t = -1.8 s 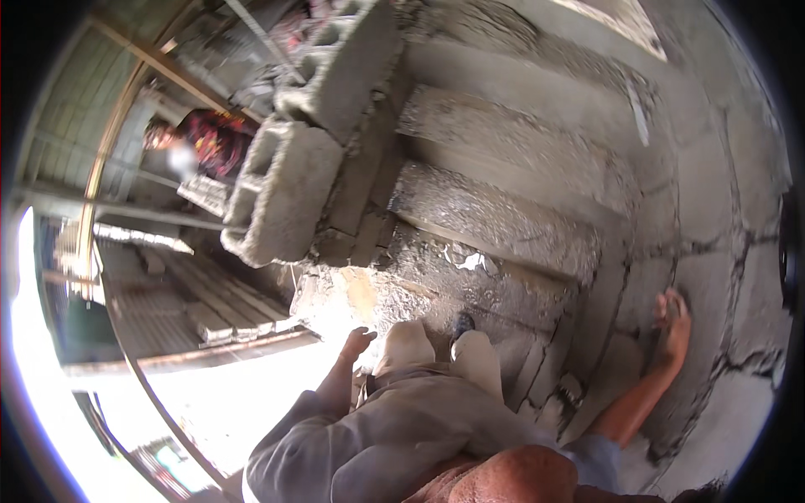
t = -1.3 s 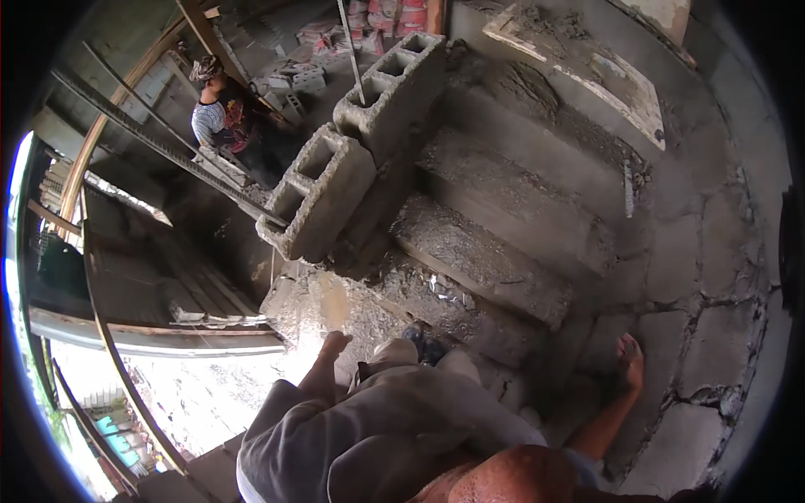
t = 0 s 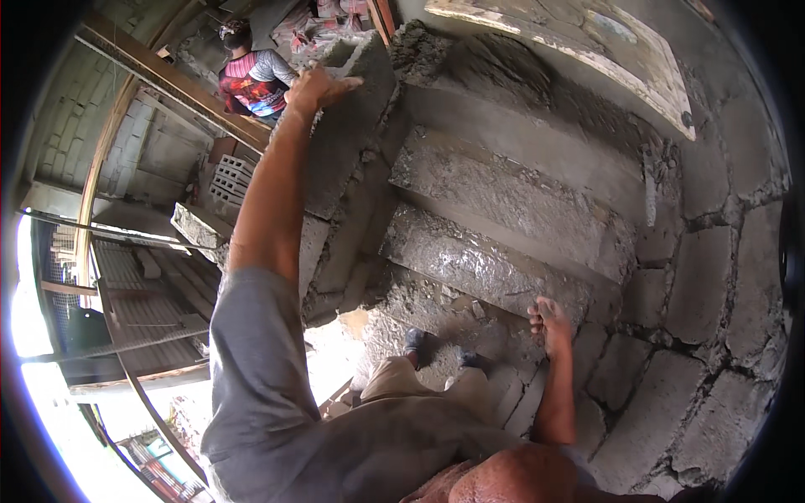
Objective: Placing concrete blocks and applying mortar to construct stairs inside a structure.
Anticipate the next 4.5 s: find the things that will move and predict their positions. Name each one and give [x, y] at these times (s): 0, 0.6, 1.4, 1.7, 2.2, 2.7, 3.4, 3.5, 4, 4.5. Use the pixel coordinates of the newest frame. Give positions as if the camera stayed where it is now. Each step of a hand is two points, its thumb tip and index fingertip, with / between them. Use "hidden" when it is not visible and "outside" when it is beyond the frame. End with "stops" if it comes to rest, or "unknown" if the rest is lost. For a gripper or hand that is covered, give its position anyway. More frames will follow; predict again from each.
left hand: [357, 79]/[321, 60] [353, 83]/[315, 64] [352, 85]/[310, 62] [352, 85]/[313, 62] [353, 84]/[315, 63] [276, 182]/[252, 170] [306, 165]/[272, 152] [300, 169]/[265, 156] [322, 223]/[264, 194] [338, 418]/[333, 418]
right hand: [542, 298]/[538, 296] [383, 6]/[386, 20] outside [360, 3]/[363, 3] [500, 238]/[501, 244] [546, 369]/[548, 371] [552, 363]/[555, 359] [544, 367]/[547, 366] [550, 343]/[552, 342] [557, 349]/[561, 346]

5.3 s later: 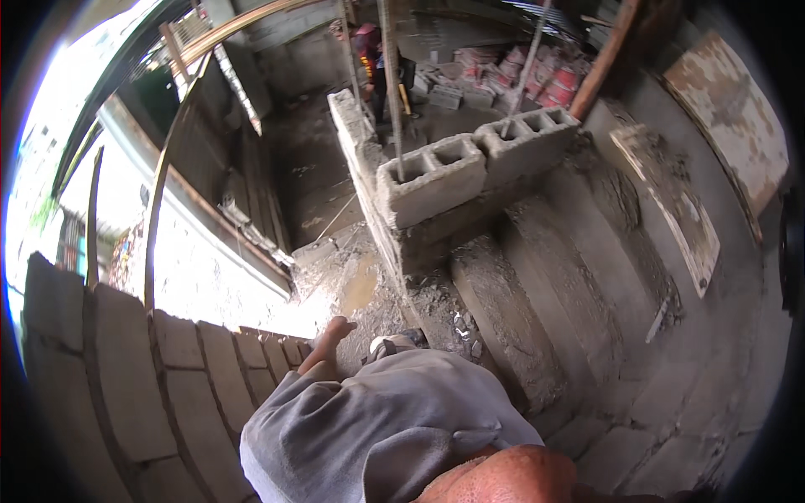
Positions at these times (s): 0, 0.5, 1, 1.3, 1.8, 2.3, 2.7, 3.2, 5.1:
left hand: [357, 322]/[346, 324] [339, 370]/[335, 374] [361, 345]/[353, 345] [357, 352]/[350, 350] [347, 351]/[344, 350] [355, 347]/[352, 338] [333, 344]/[332, 340] [348, 348]/[351, 348] [341, 353]/[349, 353]
right hand: [517, 418]/[523, 412] [541, 365]/[546, 360] [536, 393]/[537, 393] [527, 375]/[529, 378] [520, 392]/[521, 388] [517, 378]/[523, 368] [491, 413]/[492, 415] [514, 384]/[513, 387] [530, 367]/[528, 368]

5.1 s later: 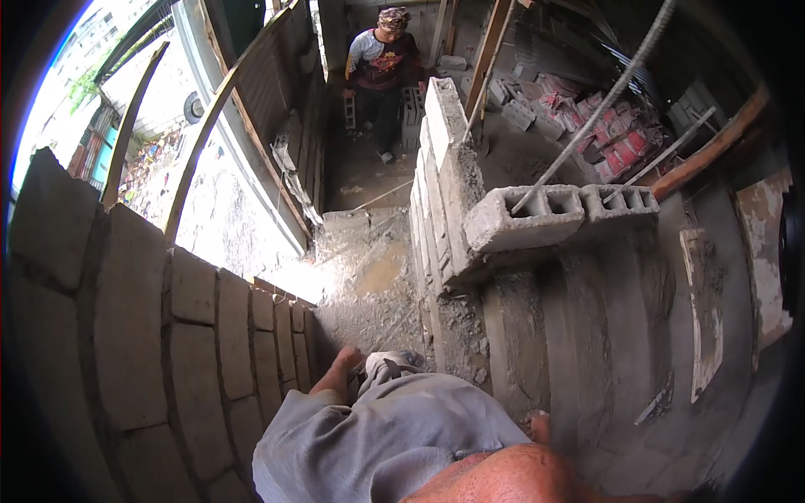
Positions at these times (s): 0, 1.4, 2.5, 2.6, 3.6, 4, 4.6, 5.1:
gray three-hole concrete block: hidden [327, 190] [341, 166] [334, 164] [360, 298] [420, 344] [554, 397] [558, 399]
left hand: [359, 346]/[366, 347] [338, 267]/[337, 270] [319, 131]/[323, 132] [322, 135]/[325, 137] [348, 281]/[342, 272] [391, 344]/[395, 332] [525, 396]/[529, 396] [517, 402]/[532, 399]
right hand: [530, 412]/[528, 413] [516, 426]/[517, 424] [524, 427]/[531, 422] [522, 429]/[529, 425] [501, 451]/[497, 454] [490, 437]/[485, 439] [474, 471]/[467, 471] [568, 445]/[567, 446]

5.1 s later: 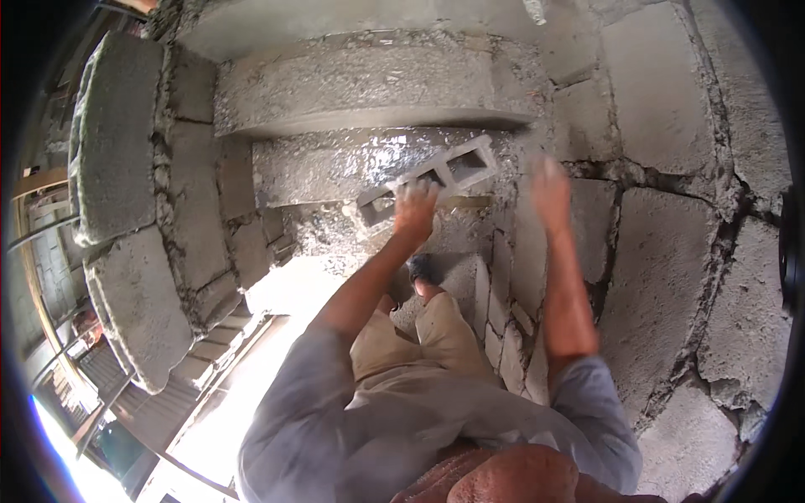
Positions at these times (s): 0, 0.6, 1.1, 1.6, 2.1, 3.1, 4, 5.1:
gray three-hole concrete block: [428, 181] [426, 183] [427, 181] [407, 182] [419, 190] [387, 192] [389, 191] [401, 190]
mortar-covered hammer: [535, 10] [542, 13] [528, 162] [499, 205] [502, 204] [408, 205] [433, 213] [448, 212]
left hand: [431, 209]/[434, 184] [382, 234]/[342, 206] [375, 238]/[342, 193] [388, 231]/[358, 194] [401, 257]/[368, 236] [347, 222]/[357, 217] [339, 221]/[349, 216] [341, 213]/[338, 207]
right hand: [539, 161]/[541, 155] outside [514, 209]/[513, 186] [499, 234]/[511, 233] [495, 224]/[505, 225] [422, 227]/[436, 219] [437, 230]/[451, 232] [475, 182]/[467, 181]

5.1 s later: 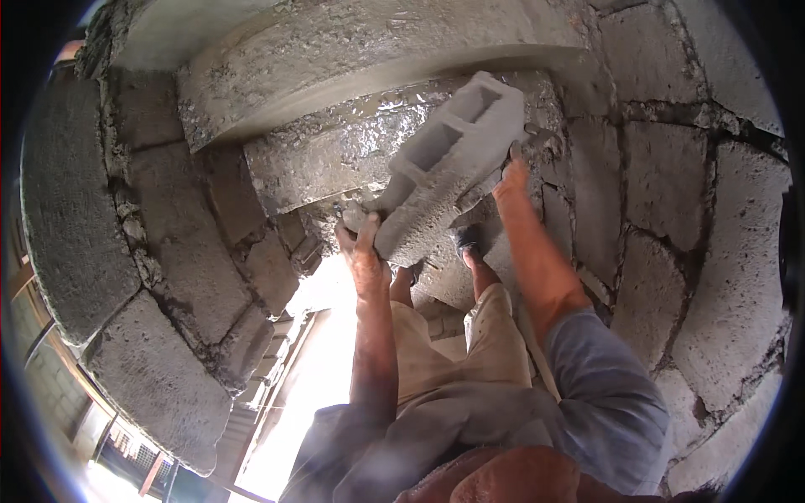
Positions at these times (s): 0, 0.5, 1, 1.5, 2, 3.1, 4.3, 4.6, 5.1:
gray three-hole concrete block: [443, 170] [444, 140] [458, 145] [451, 159] [433, 152] [441, 157] stops
mortar-covered hammer: [493, 180] [496, 183] [570, 177] [528, 159] [541, 163] [464, 189] [448, 167] [459, 204] [477, 192]
left hand: [368, 215]/[361, 205] [366, 150]/[342, 129] [354, 131]/[372, 148] [394, 233]/[372, 216] [353, 155]/[348, 148] [373, 160]/[366, 152] [369, 161]/[351, 161] [375, 163]/[369, 155] [374, 165]/[361, 161]
right hand: [513, 138]/[502, 138] [521, 163]/[496, 152] [564, 156]/[561, 157] [545, 100]/[535, 100] [531, 166]/[537, 170] [469, 210]/[482, 209] [457, 193]/[468, 193] [469, 232]/[482, 223] [480, 222]/[488, 212]

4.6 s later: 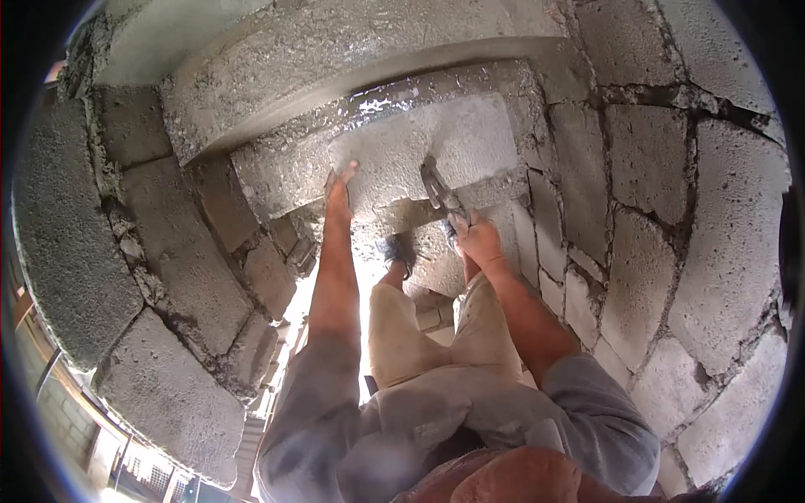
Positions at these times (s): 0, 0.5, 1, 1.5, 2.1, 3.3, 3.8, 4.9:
gray three-hole concrete block: [425, 151] [424, 150] [426, 149] [429, 143] [404, 101] [423, 131] [424, 140] [414, 140]
mortar-covered hammer: [444, 195] [463, 182] [437, 154] [539, 233] [518, 180] [535, 134] [479, 170] [431, 159]
left hand: [359, 162]/[352, 154] [358, 164]/[343, 161] [359, 164]/[349, 158] [345, 149]/[360, 152] [353, 153]/[305, 145] [369, 175]/[343, 177] [369, 173]/[354, 182] [347, 167]/[335, 180]
right hand: [457, 222]/[469, 211] [468, 211]/[474, 201] [454, 179]/[462, 176] [536, 251]/[536, 250] [508, 171]/[497, 179] [515, 129]/[524, 126] [480, 197]/[479, 198] [445, 178]/[453, 169]

